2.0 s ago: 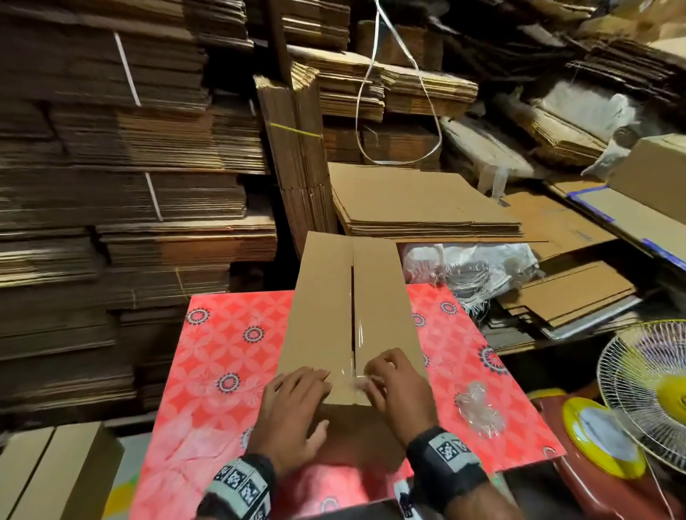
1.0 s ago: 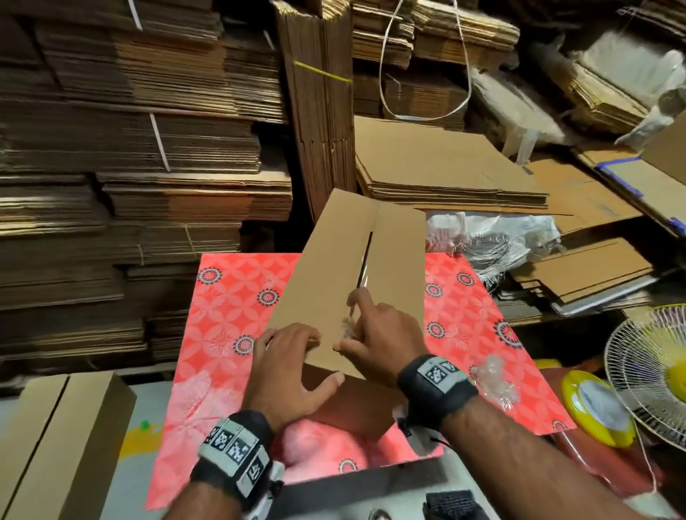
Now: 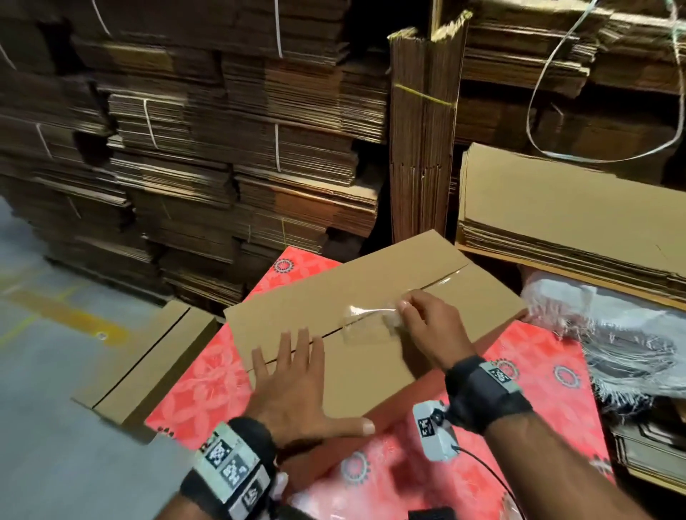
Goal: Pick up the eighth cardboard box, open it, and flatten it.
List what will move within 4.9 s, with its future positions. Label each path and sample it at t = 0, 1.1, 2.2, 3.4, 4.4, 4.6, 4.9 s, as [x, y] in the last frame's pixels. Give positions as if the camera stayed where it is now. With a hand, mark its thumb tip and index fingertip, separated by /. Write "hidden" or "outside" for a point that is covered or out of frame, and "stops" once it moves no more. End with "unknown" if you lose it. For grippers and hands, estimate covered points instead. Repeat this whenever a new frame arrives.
brown cardboard box: [370, 332] [291, 339] [296, 338] [309, 340] [303, 323] [306, 324] [309, 331]
strip of clear tape: [381, 316] [357, 329] [370, 328] [431, 347] [447, 351] stops
left hand: [369, 425]/[314, 332] [267, 378]/[274, 309] [274, 368]/[285, 317] [374, 424]/[366, 356] [346, 405]/[346, 345] [348, 406]/[345, 343] [427, 403]/[399, 322]
right hand: [403, 302]/[397, 310] [379, 333]/[370, 332] [312, 313]/[320, 310] [502, 343]/[497, 326] [456, 355]/[444, 359] [471, 367]/[462, 362] [424, 344]/[444, 333]

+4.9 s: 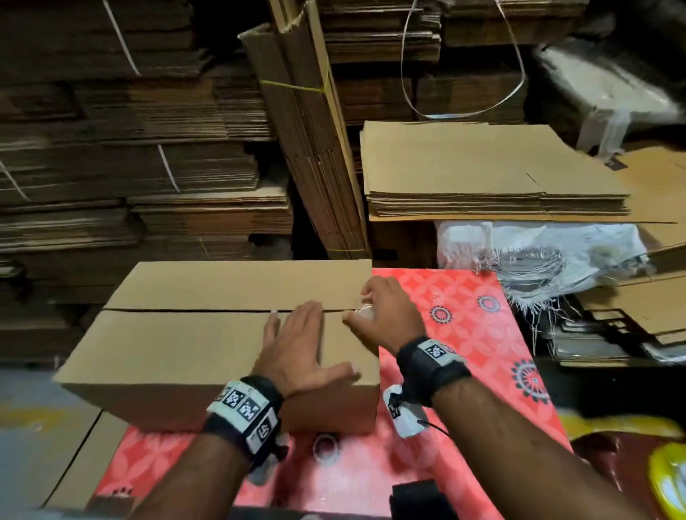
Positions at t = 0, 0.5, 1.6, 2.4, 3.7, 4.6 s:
brown cardboard box: [230, 338] [233, 334] [282, 326] [262, 333] [249, 333] [212, 333]
strip of clear tape: [364, 312] [387, 317] [470, 433] hidden hidden hidden
left hand: [354, 365]/[320, 303] [370, 368]/[328, 308] [402, 363]/[357, 309] [403, 364]/[357, 309] [214, 386]/[227, 300] [201, 349]/[187, 321]
right hand: [346, 314]/[363, 299] [399, 303]/[392, 310] [467, 450]/[477, 420] [452, 428]/[473, 413] [244, 343]/[271, 300] [212, 328]/[250, 333]

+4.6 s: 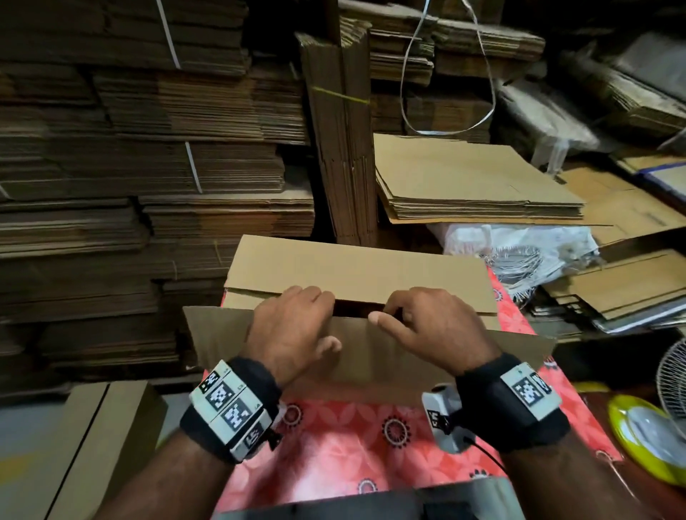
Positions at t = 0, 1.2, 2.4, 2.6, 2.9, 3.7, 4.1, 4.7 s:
brown cardboard box: [359, 319] [362, 313] [382, 301] [372, 302] [378, 295] [386, 303] [379, 312] [359, 305]
left hand: [347, 336]/[329, 310] [357, 347]/[371, 341] [327, 264]/[325, 255] [326, 300]/[322, 274] [326, 275]/[313, 263] [331, 269]/[301, 255] [344, 357]/[320, 330] [223, 279]/[216, 262]
right hand: [371, 313]/[389, 317] [371, 288]/[361, 261] [396, 269]/[394, 237] [413, 282]/[399, 252] [425, 264]/[409, 251] [441, 279]/[445, 252] [431, 419]/[407, 324] [480, 334]/[498, 294]

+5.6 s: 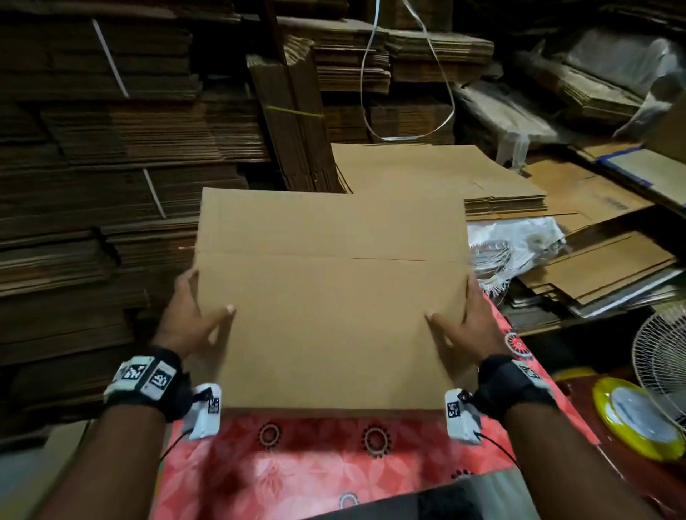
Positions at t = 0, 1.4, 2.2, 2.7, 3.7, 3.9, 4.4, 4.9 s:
brown cardboard box: [332, 302] [338, 317] [331, 310] [333, 291] [333, 293] [336, 315] [347, 312] [362, 313]
left hand: [231, 307]/[198, 273] [255, 353]/[218, 330] [326, 350]/[323, 334] [341, 330]/[340, 276] [339, 317]/[340, 264] [339, 315]/[339, 263] [352, 317]/[346, 272] [296, 347]/[232, 325]
right hand: [429, 311]/[468, 272] [368, 363]/[368, 306] [373, 347]/[380, 317] [365, 256]/[385, 268] [409, 343]/[428, 289] [447, 363]/[467, 302] [405, 307]/[413, 258] [381, 296]/[375, 247]

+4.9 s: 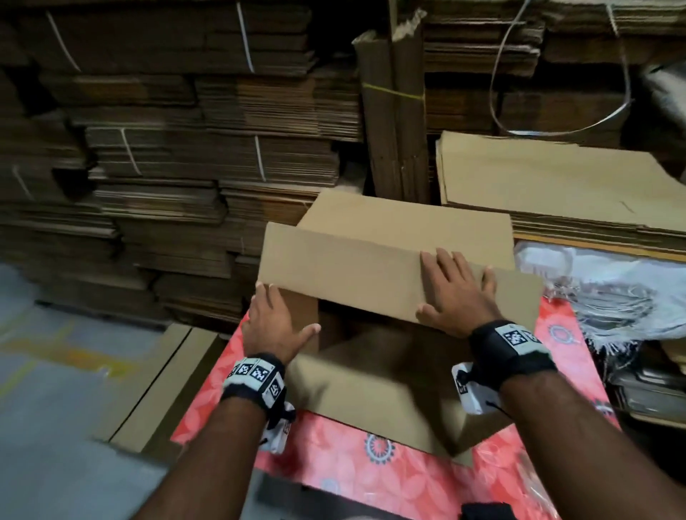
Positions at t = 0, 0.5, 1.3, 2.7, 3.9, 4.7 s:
brown cardboard box: [391, 313] [401, 308] [360, 298] [341, 328] [333, 325] [323, 309]
left hand: [318, 324]/[269, 285] [336, 311]/[273, 280] [227, 347]/[224, 303] [274, 419]/[284, 377] [271, 395]/[275, 361] [226, 332]/[235, 346]
right hand: [417, 303]/[427, 248] [432, 310]/[442, 249] [386, 281]/[390, 238] [351, 421]/[363, 385] [399, 404]/[393, 411] [386, 364]/[381, 361]

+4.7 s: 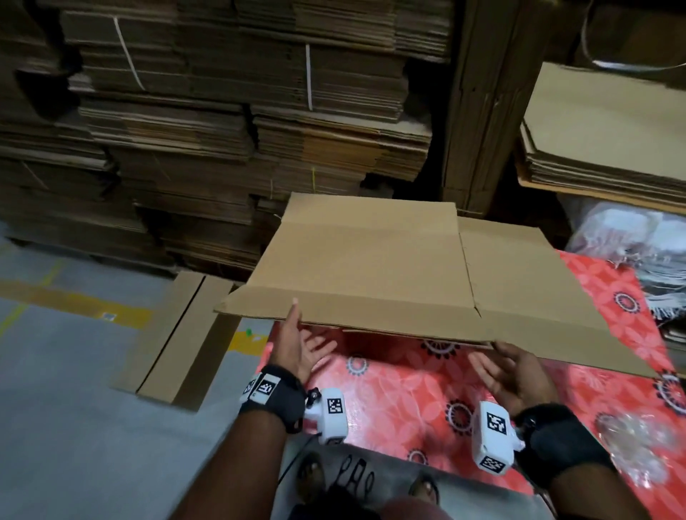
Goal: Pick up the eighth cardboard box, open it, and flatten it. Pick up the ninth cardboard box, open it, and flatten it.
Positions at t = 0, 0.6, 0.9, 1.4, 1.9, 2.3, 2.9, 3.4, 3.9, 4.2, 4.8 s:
brown cardboard box: [413, 281] [479, 251] outside outside outside outside outside outside outside outside outside
left hand: [299, 304]/[300, 316] [408, 267]/[373, 263] outside/[611, 237] outside outside outside [666, 205]/[647, 188] [643, 182]/[635, 166] [618, 185]/[631, 156] [647, 181]/[642, 158] [652, 260]/[632, 240]
right hand: [491, 345]/[488, 343] [642, 304]/[642, 289] outside outside outside outside outside outside outside outside outside/[674, 240]

